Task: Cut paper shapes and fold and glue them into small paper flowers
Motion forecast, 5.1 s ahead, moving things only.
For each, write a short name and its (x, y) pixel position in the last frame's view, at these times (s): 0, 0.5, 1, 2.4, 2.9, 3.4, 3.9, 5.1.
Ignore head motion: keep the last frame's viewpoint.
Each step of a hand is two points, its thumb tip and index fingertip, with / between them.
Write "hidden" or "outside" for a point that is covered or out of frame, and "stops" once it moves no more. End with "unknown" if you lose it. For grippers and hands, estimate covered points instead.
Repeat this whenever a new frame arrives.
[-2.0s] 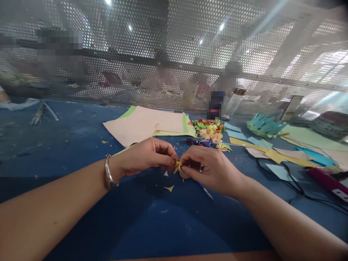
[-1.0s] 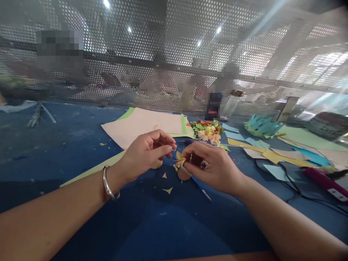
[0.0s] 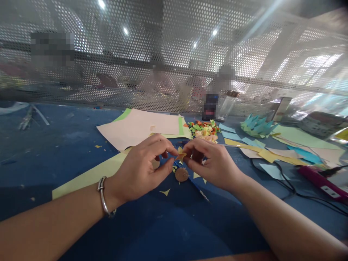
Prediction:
small yellow paper flower: (181, 154) (180, 154) (180, 155) (176, 160) (176, 162) (176, 164) (176, 162) (169, 151)
left hand: (172, 160)/(178, 156) (172, 160)/(178, 156) (177, 160)/(178, 157) (171, 163)/(173, 163) (171, 165)/(175, 164) (172, 168)/(173, 168) (170, 165)/(173, 165) (168, 152)/(165, 152)
right hand: (187, 159)/(185, 157) (188, 160)/(185, 158) (185, 161)/(185, 160) (181, 164)/(178, 163) (183, 165)/(179, 167) (182, 166)/(178, 169) (182, 165)/(176, 167) (204, 149)/(208, 151)

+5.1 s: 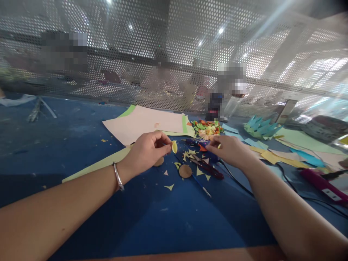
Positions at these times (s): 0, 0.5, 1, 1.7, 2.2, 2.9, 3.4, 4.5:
small yellow paper flower: (175, 146) (171, 143) (170, 142) (172, 143) (170, 137) stops
blue hot glue gun: (202, 144) (204, 143) (215, 120) (253, 98) (223, 120) (209, 133) (208, 133) (206, 133)
left hand: (173, 147)/(171, 147) (169, 145)/(168, 145) (169, 144)/(167, 142) (171, 145)/(167, 144) (170, 142)/(166, 140) stops
right hand: (208, 147)/(212, 149) (205, 149)/(210, 150) (220, 127)/(222, 132) (248, 112)/(244, 116) (213, 137)/(215, 139) (202, 149)/(207, 153) (201, 149)/(207, 154) (200, 148)/(210, 156)

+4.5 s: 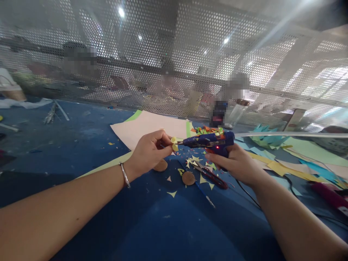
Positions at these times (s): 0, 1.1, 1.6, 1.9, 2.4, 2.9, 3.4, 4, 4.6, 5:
small yellow paper flower: (175, 144) (176, 142) (178, 144) (178, 144) (178, 145) (182, 153) stops
blue hot glue gun: (211, 141) (208, 152) stops
tiny yellow paper strip: (181, 171) (181, 171) (180, 170) (180, 170) (183, 165) (190, 154) (189, 157) (187, 156) stops
left hand: (175, 149)/(170, 148) (175, 147)/(173, 145) (174, 149)/(174, 148) (175, 150)/(175, 149) (176, 149)/(174, 147) (180, 157)/(179, 156) (179, 158)/(182, 158) stops
right hand: (205, 155)/(215, 164) (208, 153)/(223, 163) (185, 173)/(184, 173) (187, 171)/(185, 172) (189, 167)/(186, 169) (196, 159)/(194, 160) (194, 161)/(192, 163) (190, 162)/(188, 158) (188, 160)/(187, 155) (189, 159)/(188, 154)

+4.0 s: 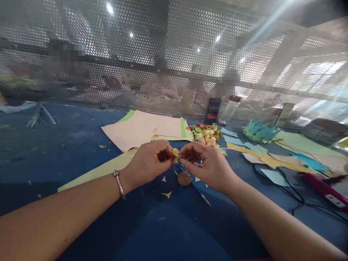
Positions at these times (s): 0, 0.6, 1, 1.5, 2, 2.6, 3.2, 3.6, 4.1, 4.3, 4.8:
small yellow paper flower: (176, 154) (177, 154) (176, 153) (176, 153) (177, 155) (173, 151) (173, 147) (174, 147) (169, 142) (169, 143) (168, 137)
tiny yellow paper strip: (179, 156) (179, 155) (179, 154) (179, 155) (178, 153) (177, 151) (178, 147) (179, 146) hidden hidden hidden
left hand: (171, 159)/(173, 159) (171, 158)/(173, 159) (171, 158)/(173, 159) (171, 159)/(173, 160) (171, 159)/(175, 160) (170, 155)/(170, 157) (171, 150)/(170, 150) (173, 150)/(171, 150) (172, 143)/(166, 143) (172, 143)/(167, 144) (172, 141)/(166, 141)
right hand: (183, 162)/(181, 158) (181, 160)/(180, 155) (181, 158)/(181, 154) (181, 160)/(180, 155) (183, 160)/(180, 155) (182, 159)/(181, 152) (182, 156)/(182, 156) (182, 157)/(182, 160) (189, 149)/(191, 151) (190, 149)/(190, 142) (182, 158)/(177, 160)

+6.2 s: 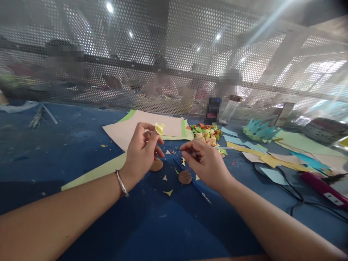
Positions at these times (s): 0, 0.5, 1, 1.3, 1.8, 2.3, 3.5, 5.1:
small yellow paper flower: (159, 128) (168, 133) (174, 140) (181, 146) (195, 133) (216, 134) hidden hidden
long pale yellow paper sheet: (103, 170) (103, 170) (103, 170) (103, 170) (103, 170) (103, 170) (117, 174) (128, 169)
left hand: (160, 133)/(157, 132) (170, 137)/(166, 135) (175, 143)/(170, 142) (178, 150)/(174, 149) (157, 135)/(154, 132) (167, 154)/(172, 138) (148, 149)/(150, 146) (127, 136)/(112, 118)
right hand: (185, 154)/(181, 153) (179, 159)/(173, 142) (184, 152)/(181, 153) (185, 152)/(183, 154) (202, 140)/(201, 142) (220, 133)/(222, 138) (195, 149)/(197, 153) (191, 152)/(194, 156)

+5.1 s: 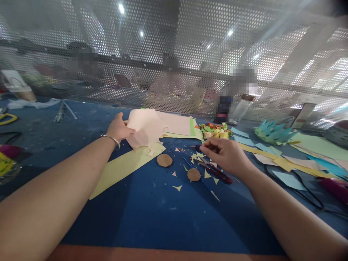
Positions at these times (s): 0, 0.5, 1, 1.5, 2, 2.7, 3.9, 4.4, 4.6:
pale pink paper sheet: (146, 128) (167, 118) (176, 113) (170, 122) (158, 121) (171, 128) (181, 133) stops
larger brown cardboard disc: (164, 160) (164, 160) (164, 160) (164, 160) (165, 161) (180, 143) (181, 151) stops
left hand: (138, 131)/(125, 114) (158, 113)/(157, 109) (173, 121)/(176, 117) (180, 131)/(183, 136) (167, 119)/(171, 120) (180, 133)/(185, 142) (187, 148)/(192, 144) (186, 140)/(191, 148) (186, 141)/(190, 153)
right hand: (202, 149)/(204, 153) (198, 146)/(200, 151) (200, 140)/(202, 144) (203, 137)/(205, 139) (167, 171)/(168, 161) (190, 142)/(187, 146) (187, 145)/(187, 150) (187, 147)/(188, 152) (187, 147)/(187, 153)

